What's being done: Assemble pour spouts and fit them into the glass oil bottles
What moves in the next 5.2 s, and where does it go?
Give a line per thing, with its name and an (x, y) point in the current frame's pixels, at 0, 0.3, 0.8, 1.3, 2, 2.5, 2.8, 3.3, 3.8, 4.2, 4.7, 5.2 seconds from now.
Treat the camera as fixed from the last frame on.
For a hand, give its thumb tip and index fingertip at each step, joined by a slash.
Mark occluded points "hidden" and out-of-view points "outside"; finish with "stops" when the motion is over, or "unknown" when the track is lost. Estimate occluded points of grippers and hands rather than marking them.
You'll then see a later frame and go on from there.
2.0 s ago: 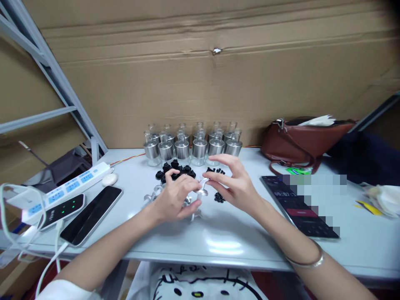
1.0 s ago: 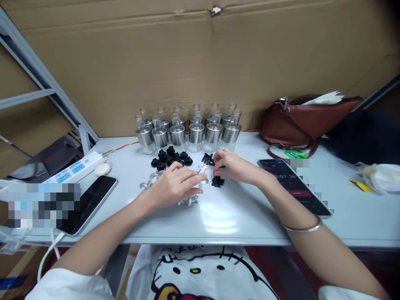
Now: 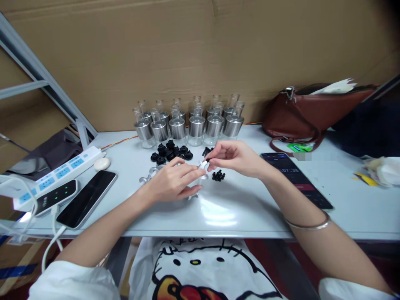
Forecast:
silver pour spout: (203, 169) (205, 170) (208, 171) (211, 174) (207, 172) (209, 155) (209, 155) (207, 155) (200, 156) (202, 156) (203, 159) (204, 165)
small black spout cap: (208, 161) (212, 162) (215, 163) (220, 169) hidden hidden hidden hidden hidden hidden hidden hidden
black ribbed stopper: hidden hidden hidden hidden hidden hidden hidden (164, 152) (186, 157) (192, 155) (195, 160) (197, 166)
left hand: (202, 185)/(207, 175) (203, 190)/(209, 178) (202, 189)/(213, 174) (205, 194)/(217, 182) (202, 187)/(208, 172) (162, 148)/(166, 147) (163, 149)/(166, 149) (162, 151)/(164, 151) (179, 158)/(179, 159) (190, 160)/(183, 158) (194, 165)/(191, 159) (195, 171)/(191, 166)
right hand: (208, 163)/(210, 161) (211, 165)/(212, 162) (217, 163)/(210, 162) (226, 173)/(205, 170) (208, 165)/(206, 168) (211, 147)/(214, 150) (211, 147)/(214, 151) (210, 147)/(213, 150) (202, 159)/(204, 155) (202, 159)/(206, 156) (205, 159)/(205, 158) (205, 166)/(206, 165)

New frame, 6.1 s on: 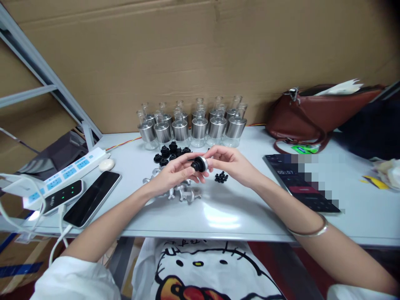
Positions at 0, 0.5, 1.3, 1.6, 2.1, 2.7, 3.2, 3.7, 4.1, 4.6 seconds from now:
silver pour spout: (204, 163) (199, 160) (198, 160) (197, 158) (196, 159) (192, 160) (195, 160) stops
left hand: (197, 170)/(205, 157) (197, 165)/(191, 160) (198, 168)/(193, 156) (196, 170)/(193, 158) (196, 170)/(197, 157) (197, 170)/(193, 159) (194, 163)/(194, 162) (196, 162)/(193, 170) (195, 160)/(196, 165) (196, 160)/(197, 165)
right hand: (203, 161)/(203, 162) (199, 166)/(194, 157) (199, 170)/(195, 157) (201, 169)/(199, 158) (202, 169)/(200, 159) (199, 164)/(201, 158) (200, 162)/(200, 157) (200, 165)/(200, 162) (203, 162)/(202, 157) (203, 164)/(200, 159)

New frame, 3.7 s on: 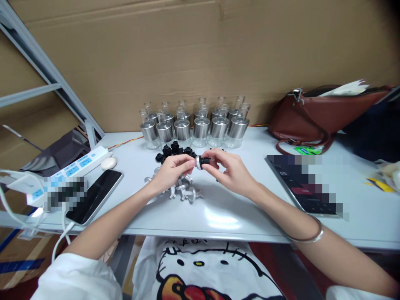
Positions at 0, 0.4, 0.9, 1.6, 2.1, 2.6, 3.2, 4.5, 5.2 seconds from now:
silver pour spout: (197, 162) (197, 160) (198, 161) (198, 160) (197, 167) (198, 175) (198, 169) (199, 157) (201, 160)
black ribbed stopper: (205, 162) (204, 160) (203, 161) (198, 164) (197, 168) (197, 171) (198, 165) (198, 167) (200, 171)
thin black spout lever: hidden hidden hidden hidden hidden hidden hidden (223, 156) (211, 144)
left hand: (198, 162)/(195, 169) (197, 160)/(199, 164) (199, 160)/(200, 165) (199, 171)/(197, 160) (197, 176)/(194, 164) (194, 179)/(188, 168) (196, 172)/(184, 160) (198, 169)/(205, 161) (201, 175)/(207, 164)
right hand: (202, 165)/(202, 162) (206, 162)/(204, 157) (206, 163)/(202, 158) (199, 172)/(203, 162) (202, 176)/(196, 167) (203, 179)/(196, 170) (200, 173)/(198, 164) (223, 154)/(224, 156) (217, 148)/(218, 151)

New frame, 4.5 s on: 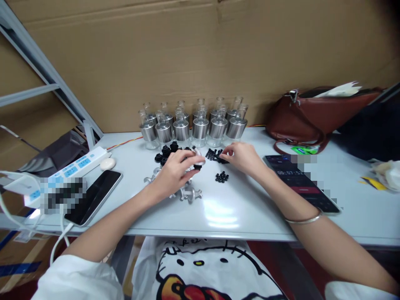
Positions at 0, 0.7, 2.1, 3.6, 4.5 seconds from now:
silver pour spout: (198, 157) (201, 160) (200, 162) (199, 159) (219, 143)
black ribbed stopper: (198, 167) (200, 170) (200, 173) (197, 166) (213, 155)
thin black spout lever: (222, 156) (210, 144) (201, 155) hidden hidden
left hand: (197, 169)/(204, 161) (200, 174)/(206, 164) (198, 176)/(204, 167) (195, 170)/(196, 160) (156, 144)/(145, 135)
right hand: (222, 154)/(223, 156) (216, 148)/(217, 151) (197, 174)/(206, 170) (196, 170)/(196, 158) (214, 149)/(208, 137)

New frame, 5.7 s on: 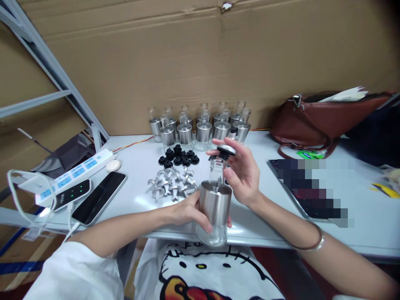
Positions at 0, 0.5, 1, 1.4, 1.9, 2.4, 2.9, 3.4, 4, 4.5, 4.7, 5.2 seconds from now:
silver pour spout: (229, 143) (214, 149) (213, 155) (215, 158) (198, 125) (137, 115) (147, 113) stops
small black spout cap: (234, 131) (218, 138) (214, 143) (216, 146) hidden (134, 105) (147, 106) stops
black ribbed stopper: (224, 155) (211, 160) (212, 165) (214, 169) (199, 142) (139, 121) (149, 120) stops
thin black spout lever: hidden hidden hidden hidden hidden (130, 110) (143, 109) stops
glass oil bottle with steel sleeve: (215, 203) (212, 201) (212, 204) (212, 205) (200, 185) (146, 137) (153, 135) stops
silver pour spout: hidden hidden hidden hidden hidden hidden hidden hidden (186, 171) (193, 160) (200, 167) (205, 174)
left hand: (215, 235)/(227, 217) (215, 231)/(225, 215) (212, 229)/(228, 216) (208, 227)/(227, 218) (201, 216)/(214, 187) (156, 139)/(143, 134) (160, 146)/(143, 132) (164, 145)/(169, 137) (183, 166)/(189, 170) (192, 160)/(192, 159) (200, 168)/(198, 167) (206, 179)/(198, 169)
right hand: (224, 171)/(223, 141) (211, 182)/(210, 151) (207, 178)/(212, 155) (210, 174)/(212, 160) (236, 160)/(236, 138) (230, 153)/(229, 140) (224, 152)/(223, 141) (224, 152)/(223, 142) (224, 151)/(223, 144) (220, 155)/(215, 154) (215, 161)/(208, 168) (211, 164)/(210, 173)

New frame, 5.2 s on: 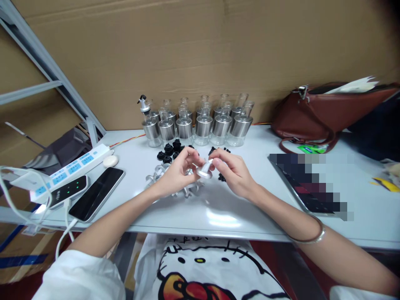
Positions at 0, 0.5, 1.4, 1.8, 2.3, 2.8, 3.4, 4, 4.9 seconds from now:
small black spout cap: hidden hidden hidden hidden (211, 156) (213, 160) (213, 162) (216, 165) (217, 166)
left hand: (206, 174)/(198, 164) (214, 192)/(217, 175) (212, 185)/(209, 176) (210, 184)/(210, 178) (209, 184)/(210, 177) (209, 185)/(210, 178) (208, 187)/(213, 177) (211, 192)/(216, 180) (211, 190)/(217, 178)
right hand: (212, 159)/(211, 168) (212, 157)/(212, 168) (216, 170)/(215, 174) (213, 171)/(212, 171) (211, 157)/(207, 154) (213, 159)/(220, 160) (214, 158)/(209, 158) (215, 167)/(203, 165) (218, 165)/(207, 166)

